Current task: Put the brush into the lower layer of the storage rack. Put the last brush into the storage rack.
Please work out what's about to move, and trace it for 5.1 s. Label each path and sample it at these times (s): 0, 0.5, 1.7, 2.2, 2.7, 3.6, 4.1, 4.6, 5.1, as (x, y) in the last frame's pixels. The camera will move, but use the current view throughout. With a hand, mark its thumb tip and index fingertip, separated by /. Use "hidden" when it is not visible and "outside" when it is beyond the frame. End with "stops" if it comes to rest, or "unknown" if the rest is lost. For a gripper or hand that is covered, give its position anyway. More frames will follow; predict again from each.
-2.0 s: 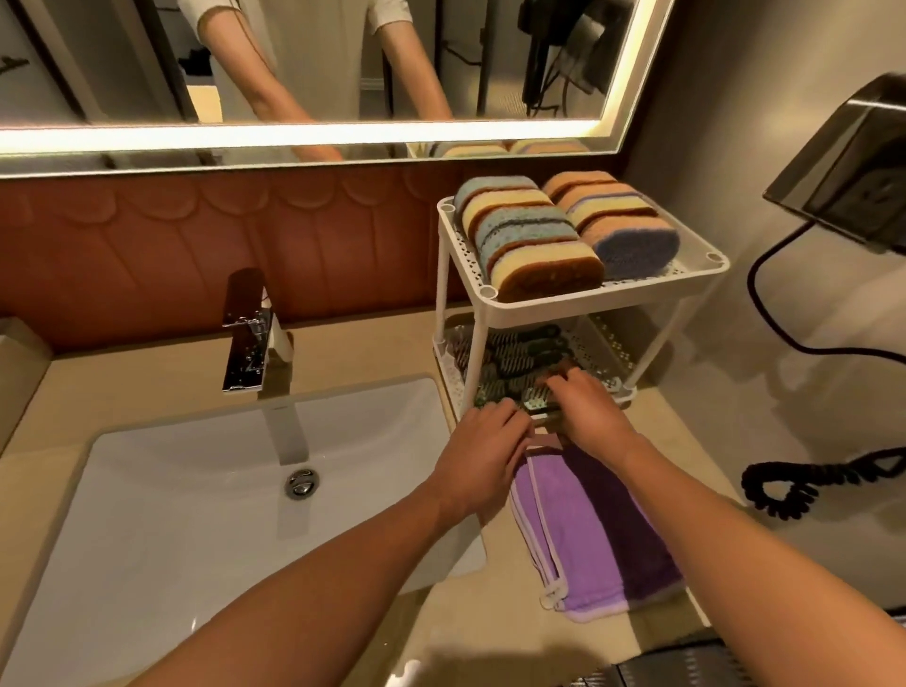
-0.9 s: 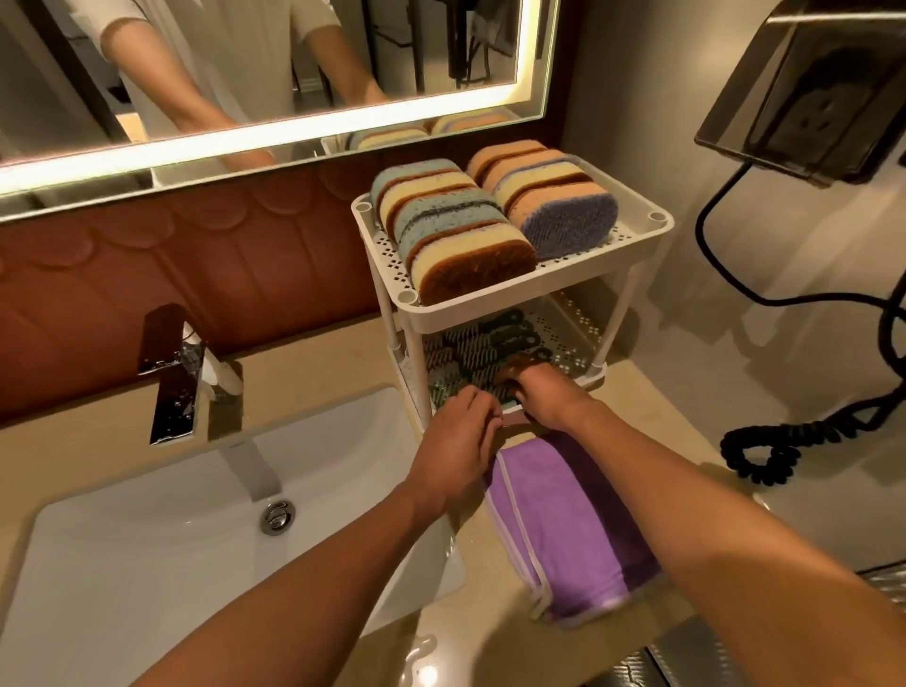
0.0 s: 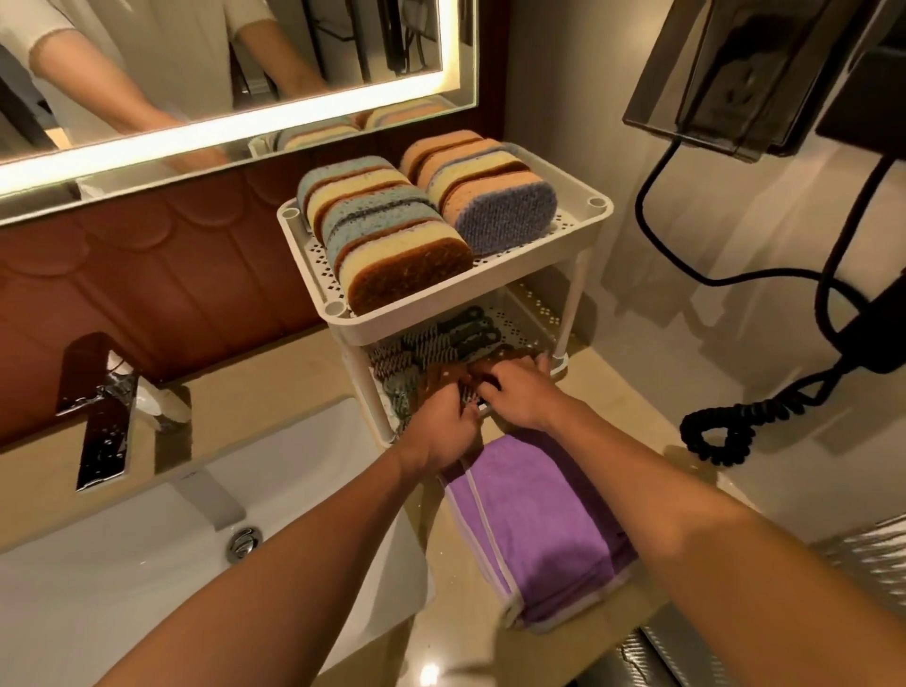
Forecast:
blue brush with black bristles: hidden hidden hidden outside outside outside outside (233, 574) (461, 451)
left hand: (478, 401)/(482, 389) (465, 435)/(456, 407) (472, 485)/(446, 422) (325, 589)/(305, 524) outside outside outside (161, 606)/(159, 559) (420, 480)/(399, 422)
right hand: (478, 379)/(468, 385) (477, 381)/(478, 386) (476, 440)/(473, 389) (334, 557)/(313, 516) outside/(101, 677) outside outside (252, 600)/(258, 562) (501, 479)/(506, 458)

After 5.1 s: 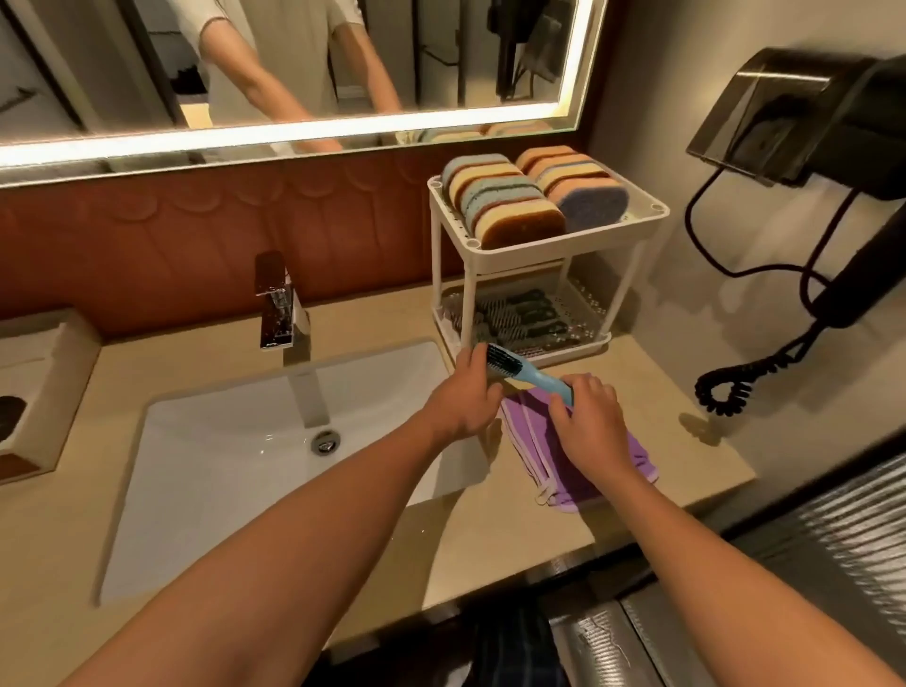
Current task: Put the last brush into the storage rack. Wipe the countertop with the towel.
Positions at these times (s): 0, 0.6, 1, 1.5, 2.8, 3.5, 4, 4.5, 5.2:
purple towel: (563, 456) (563, 456) (563, 456) (563, 456) (502, 433) (295, 391) (99, 424) outside (6, 424)
blue brush with black bristles: (528, 374) (566, 319) (566, 311) (559, 320) (559, 320) (559, 320) (559, 320) (559, 320) hidden
left hand: (501, 380)/(489, 343) (561, 369)/(559, 338) (561, 361)/(556, 352) (553, 370)/(550, 339) (486, 374)/(478, 380) (268, 343)/(282, 345) (61, 339)/(68, 356) outside outside
right hand: (557, 394)/(561, 383) (576, 350)/(585, 338) (574, 340)/(579, 332) (575, 360)/(587, 345) (513, 354)/(502, 359) (305, 327)/(318, 331) (115, 362)/(136, 378) outside (37, 380)/(58, 373)

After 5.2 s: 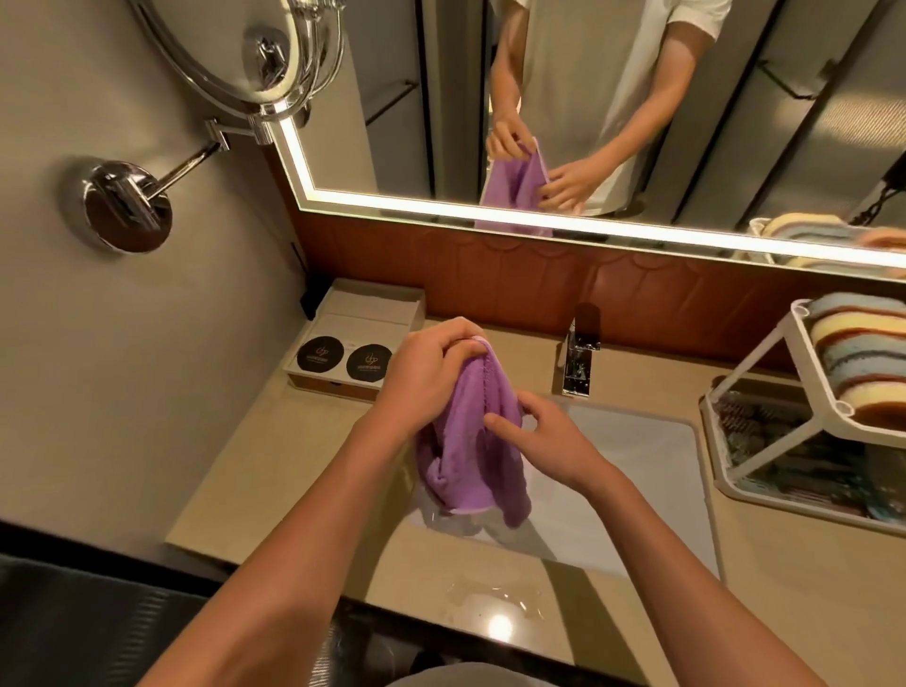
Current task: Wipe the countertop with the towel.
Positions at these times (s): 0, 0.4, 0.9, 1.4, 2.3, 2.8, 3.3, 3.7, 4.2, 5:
purple towel: (471, 442) (468, 423) (385, 433) (308, 421) (340, 445) (340, 446) (315, 462) (297, 492) (302, 523) (403, 558)
left hand: (474, 341)/(487, 349) (417, 328)/(424, 337) (338, 352)/(307, 384) (275, 343)/(250, 356) (332, 441)/(331, 409) (331, 442)/(331, 408) (298, 461)/(291, 418) (275, 503)/(264, 457) (286, 537)/(268, 489) (411, 579)/(381, 526)
right hand: (485, 413)/(486, 405) (500, 386)/(495, 397) (423, 388)/(424, 389) (339, 388)/(346, 370) (319, 453)/(373, 414) (331, 454)/(379, 411) (288, 482)/(342, 429) (268, 523)/(324, 455) (278, 559)/(330, 490) (413, 611)/(444, 535)

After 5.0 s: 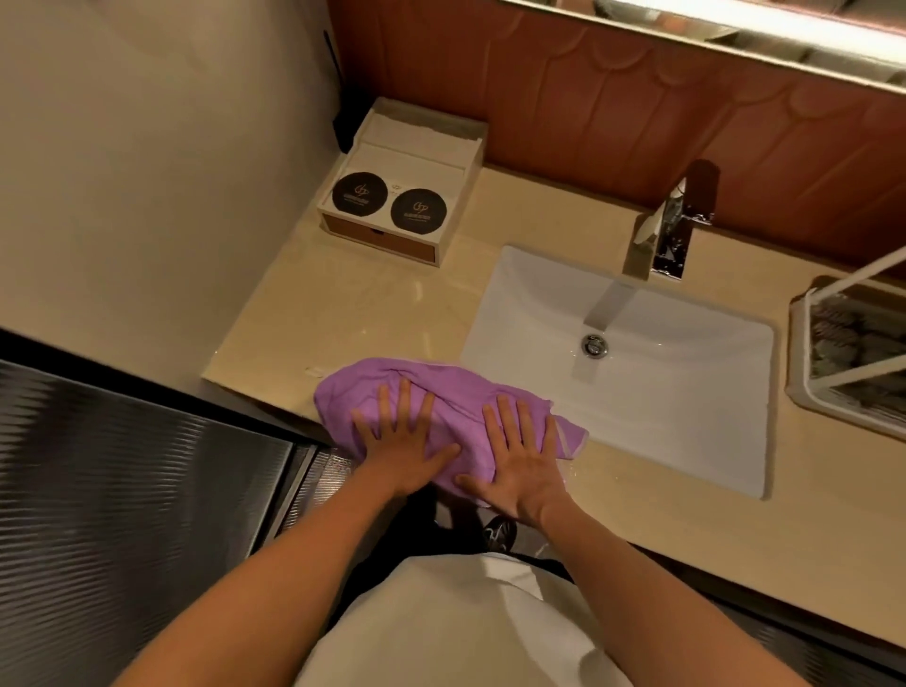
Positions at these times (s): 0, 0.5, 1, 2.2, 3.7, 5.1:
purple towel: (446, 421) (493, 440) (620, 476) (845, 525) outside (763, 529)
left hand: (456, 442)/(426, 388) (510, 467)/(482, 406) (647, 513)/(608, 447) (866, 553)/(842, 496) outside (755, 560)/(765, 509)
right hand: (459, 471)/(490, 406) (515, 483)/(541, 427) (645, 531)/(657, 478) (852, 570)/(882, 520) outside (746, 559)/(756, 518)

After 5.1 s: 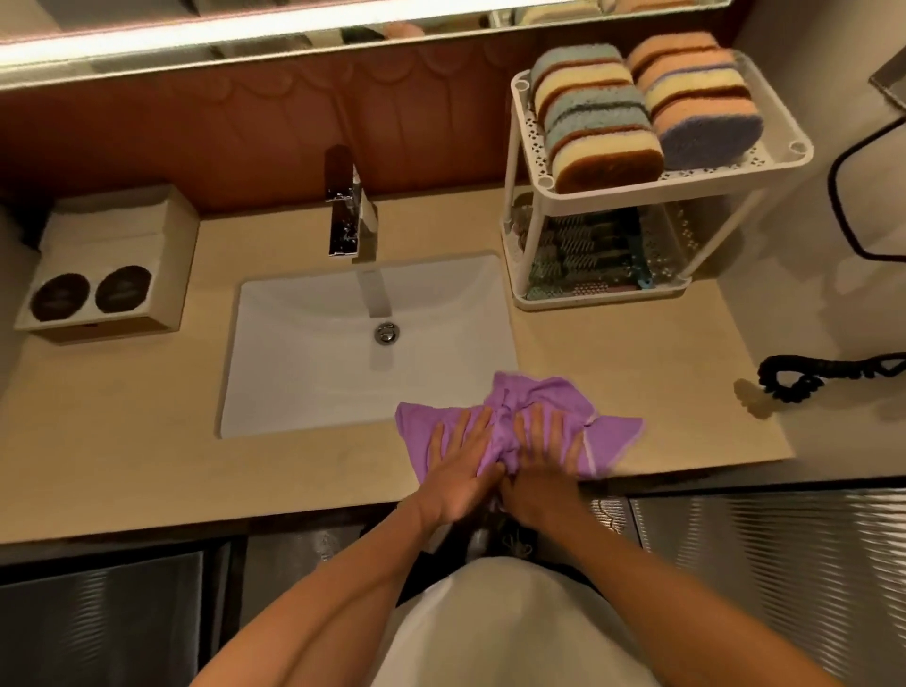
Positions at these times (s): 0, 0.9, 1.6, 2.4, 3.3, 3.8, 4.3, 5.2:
purple towel: (510, 429) (303, 448) (243, 442) (226, 335) (242, 256) (242, 234) (285, 233) (321, 244)
left hand: (504, 460)/(501, 412) (295, 473)/(292, 422) (225, 435)/(203, 399) (231, 329)/(211, 300) (239, 249)/(232, 230) (237, 221)/(241, 221) (280, 233)/(281, 226) (341, 256)/(343, 234)
right hand: (500, 463)/(517, 421) (278, 473)/(321, 420) (234, 432)/(277, 420) (262, 332)/(275, 337) (246, 270)/(249, 239) (242, 254)/(243, 208) (287, 276)/(298, 214) (334, 273)/(355, 247)

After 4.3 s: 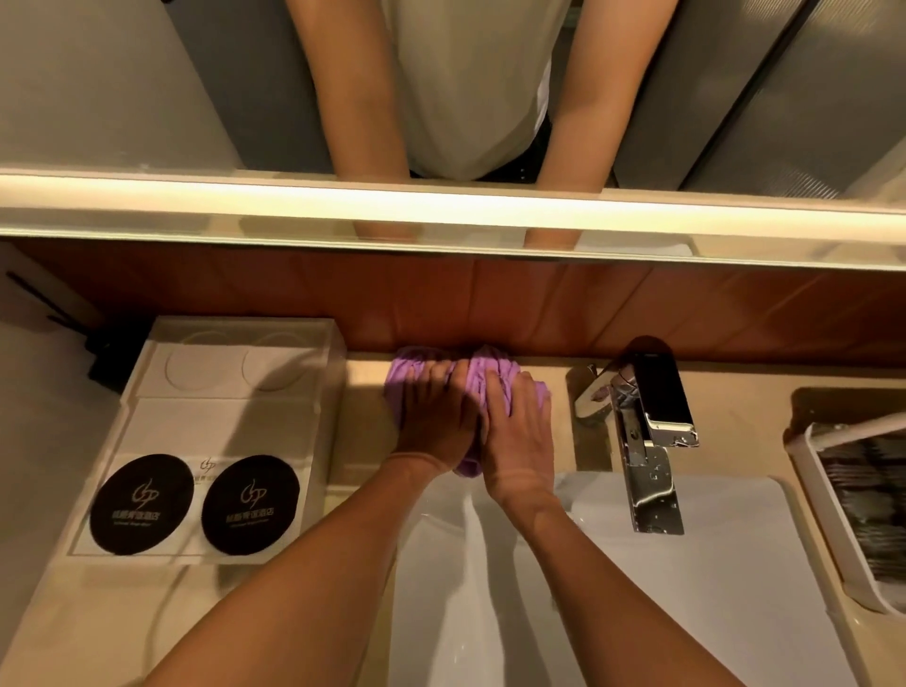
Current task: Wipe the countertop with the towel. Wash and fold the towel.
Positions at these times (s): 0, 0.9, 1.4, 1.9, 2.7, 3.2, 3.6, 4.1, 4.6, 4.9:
purple towel: (470, 397) (545, 442) (685, 438) (690, 405) (705, 395) (690, 438) (694, 517) (694, 633) outside outside
left hand: (472, 405)/(459, 380) (592, 479)/(572, 425) (687, 460)/(641, 416) (714, 441)/(659, 394) (757, 403)/(702, 368) (719, 475)/(710, 442) (707, 526)/(700, 498) (659, 611)/(651, 596) (640, 645)/(664, 631) outside/(721, 664)
right hand: (461, 457)/(493, 373) (567, 494)/(601, 459) (679, 463)/(690, 419) (691, 449)/(714, 397) (711, 415)/(728, 381) (725, 472)/(737, 424) (745, 543)/(729, 540) (737, 604)/(731, 594) (779, 617)/(751, 655) (749, 676)/outside

